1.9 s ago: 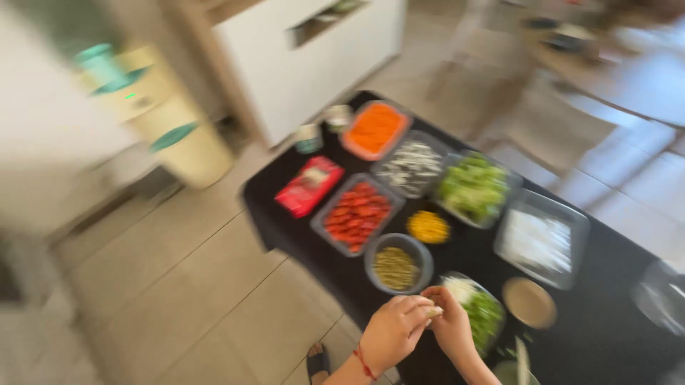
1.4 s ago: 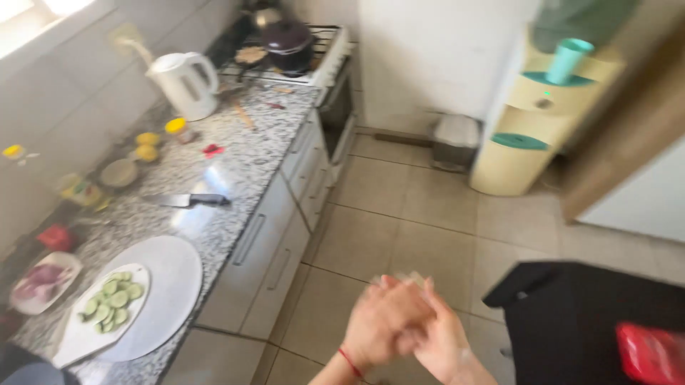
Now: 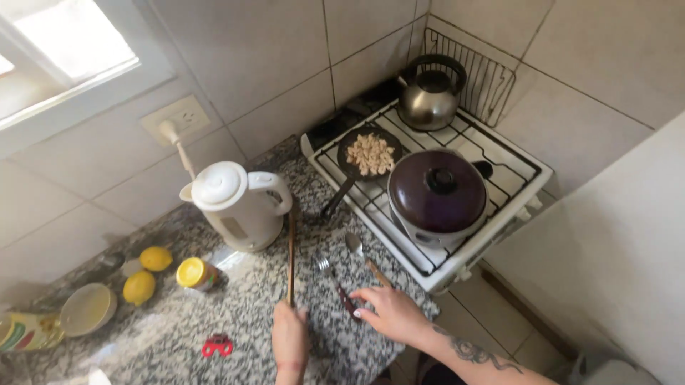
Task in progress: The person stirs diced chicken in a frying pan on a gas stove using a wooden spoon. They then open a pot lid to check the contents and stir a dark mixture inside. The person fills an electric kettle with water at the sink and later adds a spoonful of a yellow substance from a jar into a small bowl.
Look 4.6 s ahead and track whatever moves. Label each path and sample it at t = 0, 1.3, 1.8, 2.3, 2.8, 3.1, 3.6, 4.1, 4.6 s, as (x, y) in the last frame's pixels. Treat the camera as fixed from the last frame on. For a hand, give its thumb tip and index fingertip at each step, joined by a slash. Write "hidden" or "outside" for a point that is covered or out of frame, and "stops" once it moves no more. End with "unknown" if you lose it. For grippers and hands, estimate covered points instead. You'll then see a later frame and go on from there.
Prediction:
wooden spoon: (291, 262) (437, 133) (426, 119) (416, 124) (418, 121) (420, 137) (435, 127) (435, 133) (437, 135)
left hand: (304, 311)/(292, 310) (353, 202)/(342, 199) (347, 196)/(342, 194) stops
right hand: (357, 310)/(350, 297) (436, 128)/(435, 132) (413, 114)/(408, 117) (414, 120)/(404, 124) (410, 115)/(406, 120) (412, 129)/(407, 134) (432, 117)/(428, 127) (426, 123)/(422, 131) (423, 125)/(420, 136)

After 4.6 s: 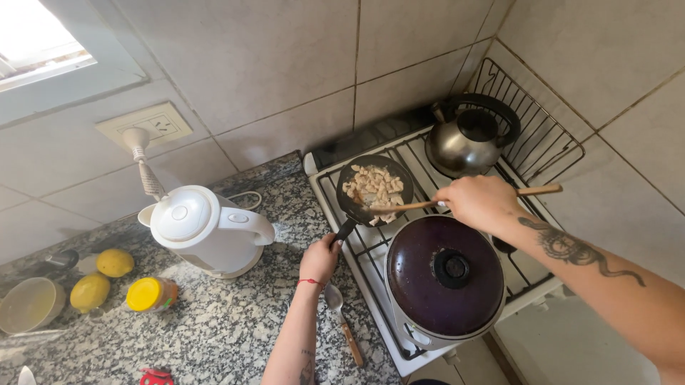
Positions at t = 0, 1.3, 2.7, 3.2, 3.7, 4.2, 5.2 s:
wooden spoon: (463, 200) (471, 175) (466, 176) (485, 180) (460, 180) (444, 180) (460, 198)
right hand: (449, 197)/(441, 205) (454, 179)/(453, 181) (451, 174)/(448, 177) (465, 186)/(466, 192) (445, 184)/(444, 186) (438, 182)/(436, 187) (448, 198)/(439, 200)

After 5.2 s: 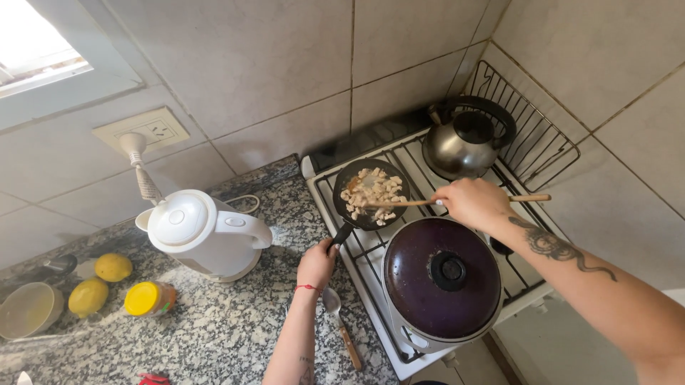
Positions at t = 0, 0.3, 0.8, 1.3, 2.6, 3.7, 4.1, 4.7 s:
wooden spoon: (456, 201) (443, 205) (460, 190) (443, 193) (431, 187) (481, 189) (459, 193) (434, 179)
right hand: (444, 201)/(435, 202) (431, 204)/(424, 205) (446, 191)/(441, 191) (428, 197)/(425, 201) (419, 191)/(413, 192) (469, 184)/(462, 185) (446, 195)/(444, 195) (425, 183)/(419, 185)

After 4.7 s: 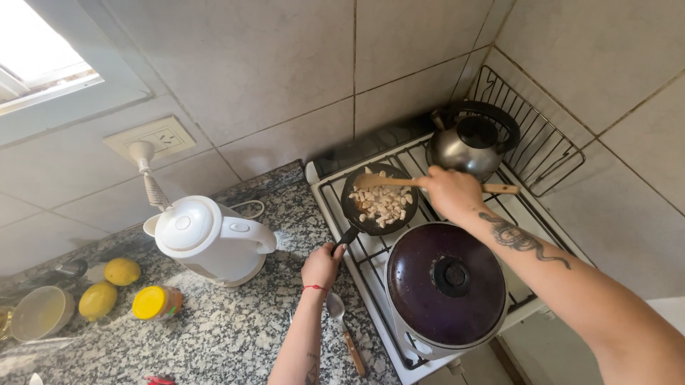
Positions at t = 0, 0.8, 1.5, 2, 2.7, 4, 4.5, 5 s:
wooden spoon: (438, 184) (454, 206) (488, 203) (496, 184) (455, 192) (355, 286) (353, 291) (347, 290)
left hand: (346, 246)/(338, 255) (346, 247)/(338, 256) (342, 240)/(333, 245) (344, 240)/(334, 244) (342, 240)/(333, 243) (357, 278)/(370, 292) (360, 278)/(369, 288) (353, 275)/(364, 291)
right hand: (429, 188)/(422, 191) (440, 205)/(433, 208) (472, 204)/(464, 208) (481, 184)/(481, 194) (445, 193)/(444, 201) outside (471, 348)/(465, 349) (477, 345)/(471, 345)

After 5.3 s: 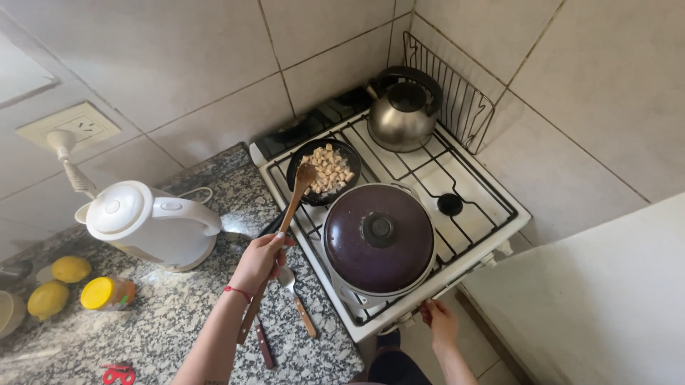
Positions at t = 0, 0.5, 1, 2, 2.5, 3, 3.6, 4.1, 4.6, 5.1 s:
wooden spoon: (274, 249) (283, 247) (278, 249) (287, 211) (350, 156) (368, 151) (360, 139) (362, 157) (408, 146) (376, 152)
left hand: (281, 233)/(294, 248) (288, 233)/(302, 248) (284, 233)/(298, 248) (300, 233)/(320, 222) (274, 236)/(268, 216) (269, 221)/(274, 207) stops
right hand: (429, 301)/(423, 303) (433, 304)/(428, 299) (428, 300)/(425, 303) (312, 278)/(317, 244) (354, 160)/(342, 164) (375, 154)/(367, 159) (365, 144)/(357, 150) (365, 152)/(360, 163) (404, 146)/(400, 150) (377, 153)/(372, 156)

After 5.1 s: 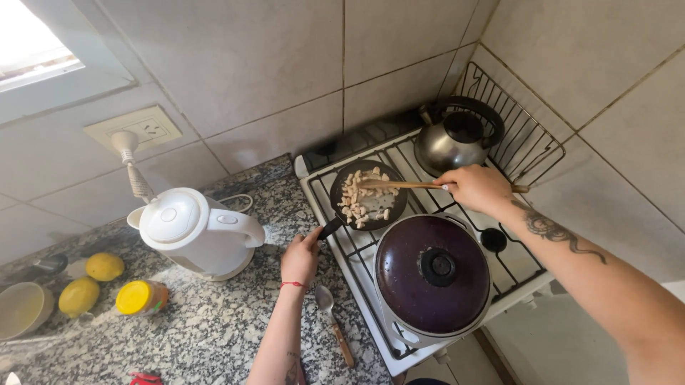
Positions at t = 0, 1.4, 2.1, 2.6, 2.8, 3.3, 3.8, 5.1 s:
wooden spoon: (444, 186) (447, 180) (425, 177) (448, 182) (446, 179) (450, 191) (450, 204) (463, 185)
right hand: (447, 187)/(437, 189) (453, 177)/(441, 185) (431, 179)/(420, 183) (447, 179)/(441, 183) (451, 179)/(443, 181) (457, 192)/(451, 196) (455, 198)/(449, 201) (464, 186)/(458, 191)

